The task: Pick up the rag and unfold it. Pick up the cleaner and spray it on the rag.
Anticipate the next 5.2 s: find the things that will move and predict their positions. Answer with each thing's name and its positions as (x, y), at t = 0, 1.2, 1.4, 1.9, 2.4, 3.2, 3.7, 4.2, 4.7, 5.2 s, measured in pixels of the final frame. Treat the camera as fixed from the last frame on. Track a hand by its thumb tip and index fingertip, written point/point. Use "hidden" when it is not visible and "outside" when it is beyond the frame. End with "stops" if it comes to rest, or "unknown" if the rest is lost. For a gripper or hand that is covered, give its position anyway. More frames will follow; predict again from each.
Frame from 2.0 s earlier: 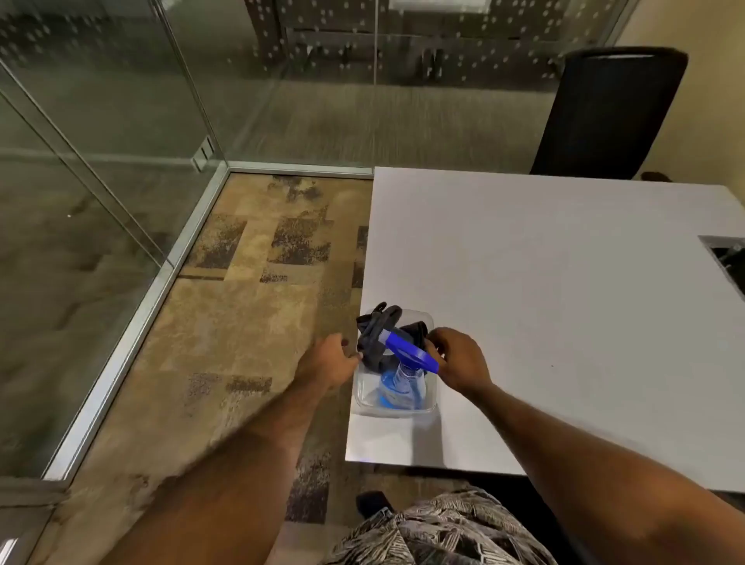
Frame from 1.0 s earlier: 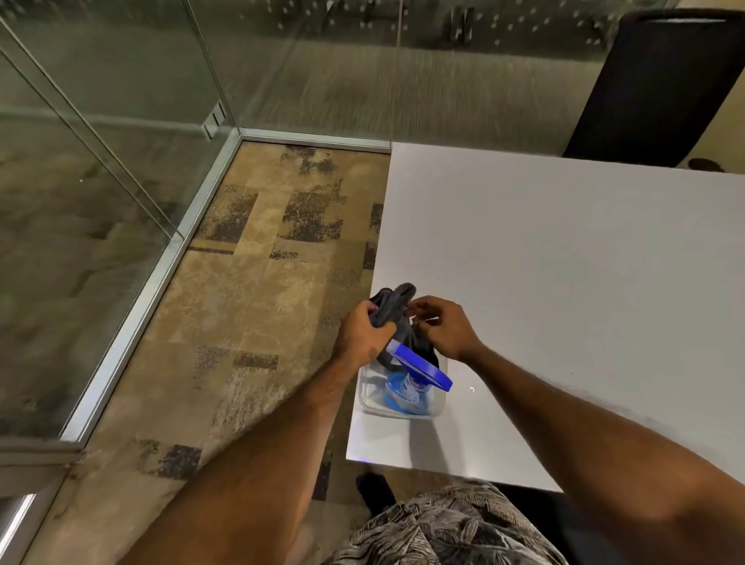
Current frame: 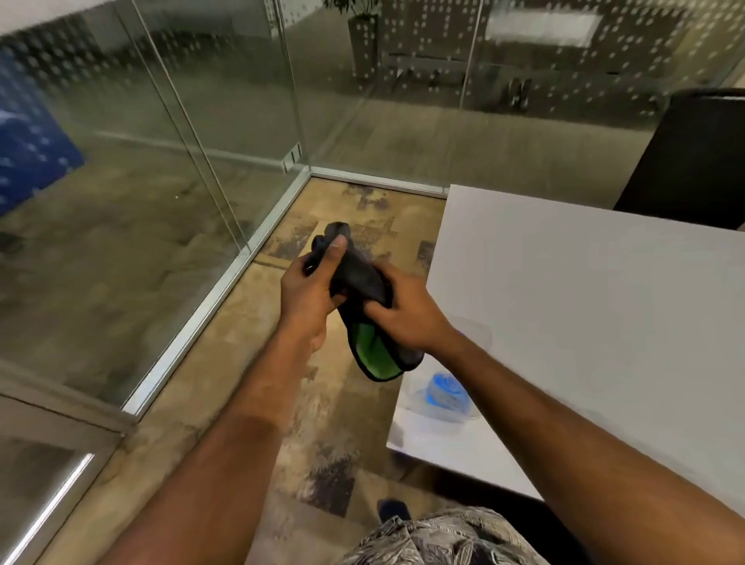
dark gray and green rag: (362, 297) (262, 404) (252, 399) (271, 406) (269, 420) (272, 387) (281, 380) (264, 369) (244, 368) (228, 376)
blue cleaner spray bottle: (448, 393) (448, 393) (448, 393) (448, 393) (448, 393) (448, 393) (457, 373) (432, 339) (344, 389) (340, 418)
left hand: (340, 244)/(337, 252) (242, 412)/(243, 391) (228, 372)/(246, 351) (223, 371)/(251, 371) (227, 392)/(256, 389) (233, 362)/(260, 360) (248, 350)/(271, 344) (238, 341)/(259, 335) (207, 344)/(238, 336) (180, 344)/(219, 336)
right hand: (366, 303)/(362, 272) (281, 374)/(281, 365) (225, 420)/(242, 364) (292, 370)/(271, 374) (329, 340)/(303, 354) (448, 407)/(466, 410) (442, 364)/(446, 346) (403, 330)/(401, 315) (315, 373)/(318, 365) (292, 390)/(297, 392)

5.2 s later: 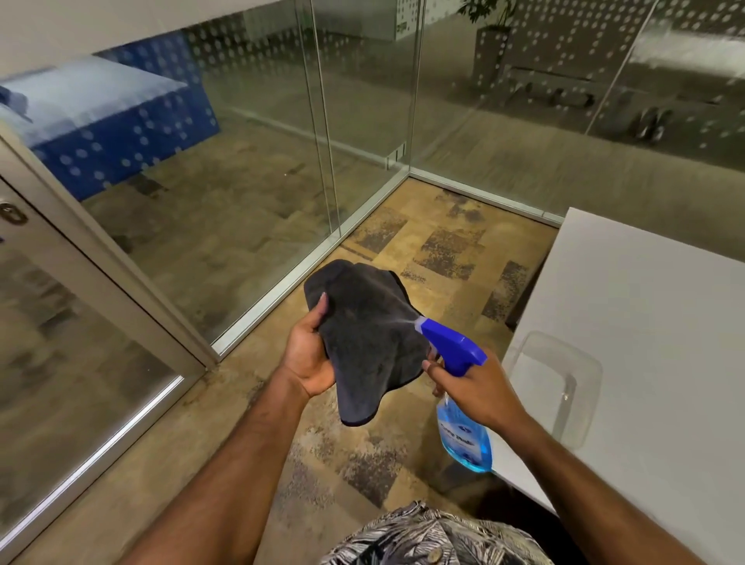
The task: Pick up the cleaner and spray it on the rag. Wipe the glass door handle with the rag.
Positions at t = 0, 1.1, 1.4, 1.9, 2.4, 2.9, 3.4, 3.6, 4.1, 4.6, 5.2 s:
dark gray and green rag: (365, 334) (370, 336) (375, 334) (384, 331) (386, 333) (387, 340) (390, 358) (389, 370) (364, 396) (254, 437) (129, 395)
blue cleaner spray bottle: (461, 402) (476, 398) (508, 375) (504, 391) (576, 365) (555, 394) (561, 395) (561, 395) (561, 395) (561, 395) hidden
left hand: (333, 295)/(364, 296) (293, 290)/(363, 296) (298, 289)/(366, 295) (304, 284)/(372, 292) (308, 286)/(375, 294) (311, 291)/(376, 299) (366, 316)/(387, 321) (368, 327)/(389, 333) (333, 350)/(360, 353) (200, 383)/(241, 387) (82, 364)/(100, 373)
right hand: (422, 362)/(429, 365) (453, 371)/(455, 362) (484, 349)/(484, 341) (478, 362)/(481, 352) (568, 342)/(565, 329) (549, 380)/(553, 367) (540, 398)/(591, 386) (531, 413)/(576, 414) (429, 367)/(396, 377) (293, 383)/(287, 385) (138, 381)/(141, 379)

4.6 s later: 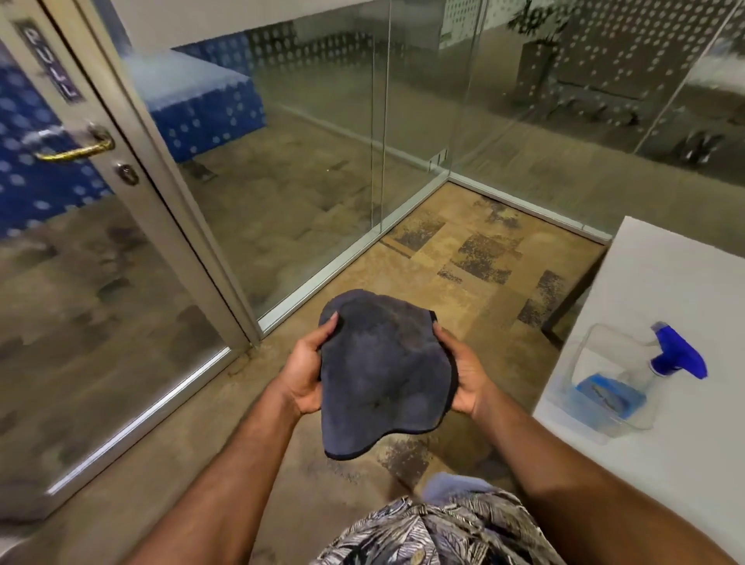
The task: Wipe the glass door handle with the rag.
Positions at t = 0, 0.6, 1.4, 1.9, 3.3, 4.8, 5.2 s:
dark gray and green rag: (382, 370) (271, 326) (168, 198) (89, 87) outside (25, 37) (10, 25)
left hand: (345, 316)/(376, 325) (230, 296)/(245, 306) (138, 166)/(148, 184) (24, 31)/(29, 39) outside outside outside
right hand: (418, 328)/(399, 334) (289, 310)/(278, 314) (176, 179)/(170, 190) (103, 88)/(90, 80) outside outside outside

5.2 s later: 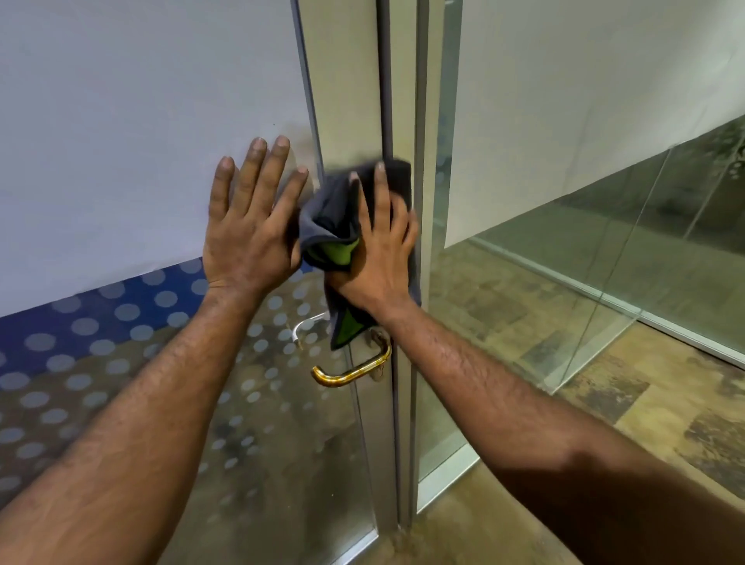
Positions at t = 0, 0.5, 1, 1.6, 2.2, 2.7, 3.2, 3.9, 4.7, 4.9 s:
dark gray and green rag: (355, 245) (369, 289) (366, 269) (377, 270) (375, 287) (366, 268) (370, 276) (374, 296) (390, 335) (384, 351)
left hand: (307, 212)/(293, 155) (290, 201)/(291, 153) stops
right hand: (313, 256)/(357, 180) (338, 310)/(358, 242) (342, 285)/(347, 232) (364, 291)/(343, 238) (358, 313)/(351, 250) (365, 286)/(351, 218) (368, 296)/(353, 239) (383, 320)/(359, 265) (406, 357)/(371, 327) (390, 387)/(359, 353)

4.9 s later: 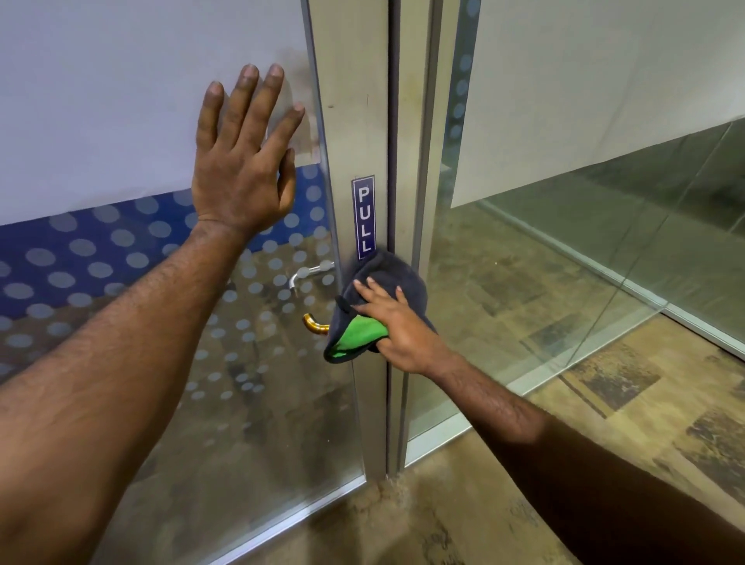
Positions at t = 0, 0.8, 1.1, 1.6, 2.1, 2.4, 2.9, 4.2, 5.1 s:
dark gray and green rag: (375, 306) (370, 340) (365, 320) (359, 327) (343, 331) (342, 332) (341, 335) (362, 329) (342, 332)
left hand: (287, 142)/(288, 92) (291, 143)/(293, 90) (292, 140)/(292, 88) (292, 142)/(292, 88) (287, 144)/(290, 89) (289, 143)/(290, 88) (293, 143)/(293, 90) (286, 146)/(290, 91) (291, 211)/(295, 160)
right hand: (377, 341)/(350, 306) (386, 314)/(381, 282) (340, 333)/(344, 301) (334, 306)/(358, 275) (345, 304)/(370, 282) (352, 301)/(385, 284) (347, 300)/(371, 284) (314, 339)/(326, 307) (322, 338)/(335, 297)

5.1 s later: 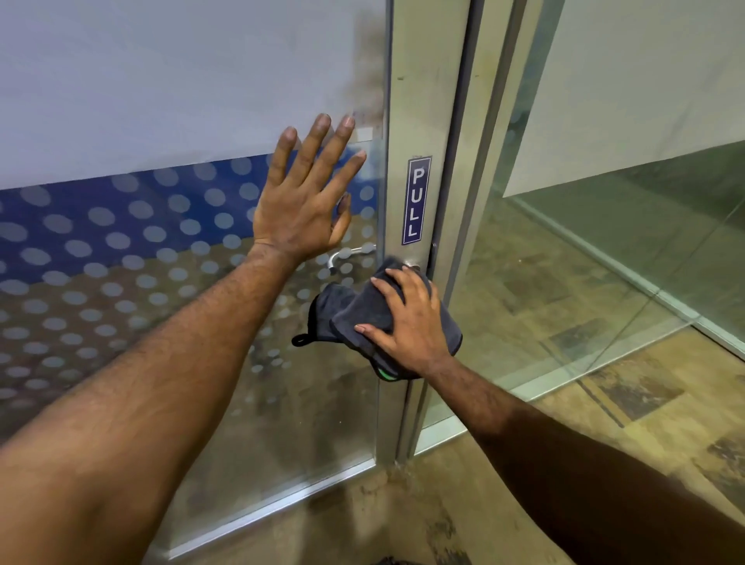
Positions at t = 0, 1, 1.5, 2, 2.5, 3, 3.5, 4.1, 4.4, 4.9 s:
dark gray and green rag: (382, 317) (380, 313) (392, 318) (367, 327) (394, 314) (388, 314) (405, 315) (346, 322) (350, 324) (372, 302)
right hand: (362, 321)/(376, 282) (353, 328)/(364, 294) (379, 333)/(357, 290) (358, 330)/(393, 280) (378, 331)/(378, 287) (358, 329)/(355, 285) (400, 331)/(388, 285) (337, 304)/(390, 286) (337, 305)/(386, 285) (407, 277)/(432, 288)

